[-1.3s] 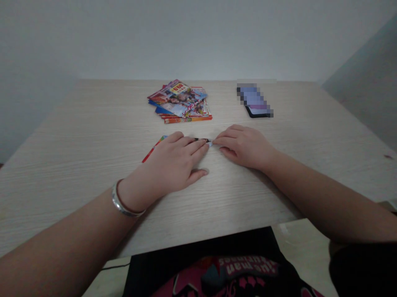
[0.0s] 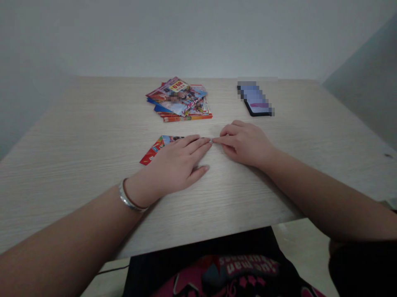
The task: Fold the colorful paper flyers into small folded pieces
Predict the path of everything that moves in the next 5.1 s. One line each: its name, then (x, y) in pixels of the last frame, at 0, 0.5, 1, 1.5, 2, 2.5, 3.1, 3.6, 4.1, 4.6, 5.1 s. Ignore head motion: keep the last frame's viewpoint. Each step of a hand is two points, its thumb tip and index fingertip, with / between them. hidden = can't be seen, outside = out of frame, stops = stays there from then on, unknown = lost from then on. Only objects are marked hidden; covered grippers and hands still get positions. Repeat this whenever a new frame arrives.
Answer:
colorful paper flyer: (169, 144) (169, 143) (168, 144) (168, 144) (175, 139) (178, 139) (184, 138) (189, 137) (193, 137) (195, 138) (192, 135)
left hand: (209, 168)/(210, 144) (208, 167)/(209, 144) (209, 167)/(210, 144) (208, 167)/(210, 145) (204, 160)/(214, 145) (201, 164)/(212, 148) (192, 164)/(200, 150) (192, 167)/(201, 147) (178, 161)/(182, 154) (170, 149)/(170, 153) (192, 151)/(195, 145)
right hand: (221, 143)/(213, 143) (224, 141)/(216, 140) (223, 143)/(214, 142) (222, 142)/(213, 140) (221, 148)/(212, 147) (221, 149)/(215, 148) (220, 149)/(216, 149) (226, 151)/(225, 152) (231, 151)/(229, 152) (233, 151)/(230, 153) (224, 148)/(222, 146)

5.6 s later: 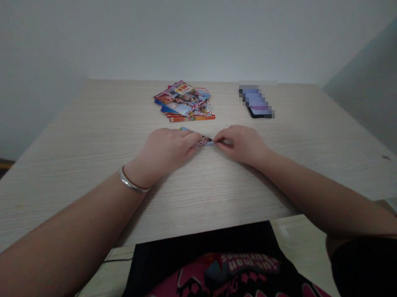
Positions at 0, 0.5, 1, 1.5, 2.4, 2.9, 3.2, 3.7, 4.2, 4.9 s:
colorful paper flyer: (192, 137) (195, 144) (195, 141) (197, 138) (192, 134) (198, 137) (200, 137) (206, 139) (208, 141) (208, 144)
left hand: (198, 144)/(193, 143) (202, 142)/(196, 147) (198, 137)/(194, 142) (191, 134)/(189, 138) (198, 146)/(197, 148) (192, 145)/(189, 149) (188, 144)/(186, 147) (182, 136)/(186, 135) (199, 150)/(197, 148) (198, 149)/(202, 142)
right hand: (217, 143)/(214, 143) (212, 146)/(212, 147) (218, 144)/(218, 144) (227, 141)/(225, 140) (211, 149)/(210, 153) (223, 149)/(222, 148) (230, 146)/(229, 145) (237, 146)/(239, 145) (219, 146)/(214, 135) (218, 140)/(224, 142)

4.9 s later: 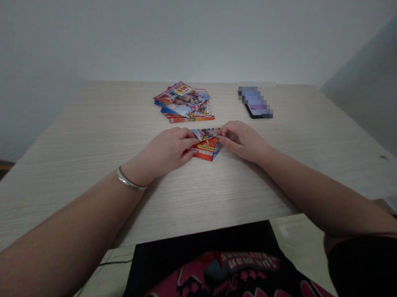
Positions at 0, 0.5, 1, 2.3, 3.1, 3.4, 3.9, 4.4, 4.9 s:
colorful paper flyer: (205, 144) (207, 141) (207, 149) (207, 145) (211, 135) (209, 134) (207, 135) (211, 133) (211, 140)
left hand: (196, 150)/(200, 143) (198, 148)/(194, 137) (187, 143)/(190, 136) (185, 145)/(188, 140) (184, 149)/(182, 150) (188, 144)/(192, 133) (190, 142)/(193, 136) (191, 141)/(189, 130) (196, 156)/(203, 153)
right hand: (216, 141)/(222, 142) (219, 152)/(213, 136) (224, 153)/(218, 149) (231, 158)/(216, 144) (234, 141)/(237, 146) (229, 135)/(234, 141) (222, 135)/(223, 131) (227, 135)/(224, 118) (233, 144)/(231, 144)

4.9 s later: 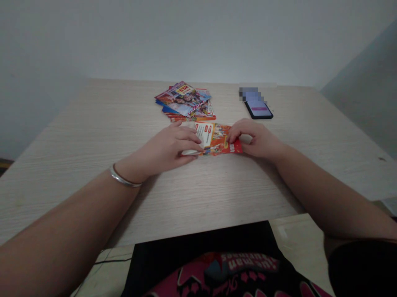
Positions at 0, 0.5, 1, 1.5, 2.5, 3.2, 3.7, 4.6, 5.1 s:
colorful paper flyer: (210, 139) (203, 140) (198, 138) (202, 138) (201, 138) (201, 139) (200, 141) (201, 144) (203, 141)
left hand: (195, 155)/(203, 153) (192, 161)/(199, 157) (190, 159)/(204, 156) (193, 160)/(202, 158) (188, 154)/(193, 153) (195, 161)/(203, 157) (199, 169)/(204, 154) (199, 171)/(207, 157) (199, 168)/(206, 157)
right hand: (232, 144)/(230, 144) (225, 161)/(217, 149) (218, 154)/(212, 156) (213, 146)/(209, 133) (212, 147)/(218, 146) (213, 145)/(215, 128) (216, 145)/(214, 144) (214, 146)/(208, 131) (211, 142)/(208, 124)

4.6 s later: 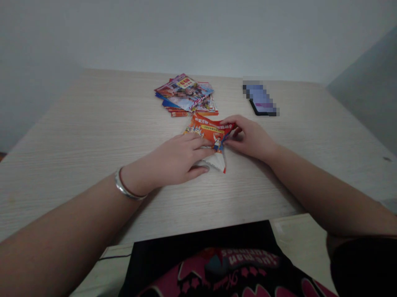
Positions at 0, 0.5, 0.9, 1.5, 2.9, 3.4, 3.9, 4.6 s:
colorful paper flyer: (209, 140) (212, 137) (215, 139) (214, 140) (213, 132) (215, 134) (214, 136) (207, 132)
left hand: (208, 169)/(215, 154) (208, 166)/(215, 154) (207, 170)/(218, 162) (208, 155)/(207, 149) (201, 148)/(209, 149) (197, 146)/(203, 152) (203, 142)/(203, 123) (197, 131)/(191, 113)
right hand: (223, 143)/(217, 126) (222, 138)/(218, 118) (226, 139)/(221, 127) (226, 134)/(224, 131) (229, 135)/(223, 130) (225, 150)/(225, 153) (225, 144)/(223, 133) (226, 154)/(212, 138)

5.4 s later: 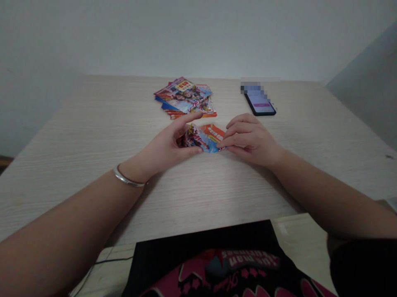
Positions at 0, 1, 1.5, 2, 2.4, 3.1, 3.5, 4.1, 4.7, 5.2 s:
colorful paper flyer: (205, 139) (204, 136) (202, 138) (202, 139) (202, 137) (206, 138) (208, 135) (209, 126) (206, 130) (206, 134)
left hand: (205, 150)/(205, 115) (207, 143)/(205, 115) (209, 149)/(206, 117) (206, 152)/(205, 119) (205, 149)/(205, 126) (203, 146)/(206, 124) (204, 144)/(206, 143) (209, 143)/(211, 146) (208, 154)/(212, 152) (213, 153)/(210, 122)
right hand: (222, 148)/(216, 149) (218, 152)/(215, 153) (214, 149)/(214, 154) (214, 154)/(215, 155) (216, 150)/(215, 151) (217, 148)/(218, 145) (216, 146)/(218, 140) (218, 138)/(219, 117) (217, 136)/(223, 132) (215, 140)/(220, 139)

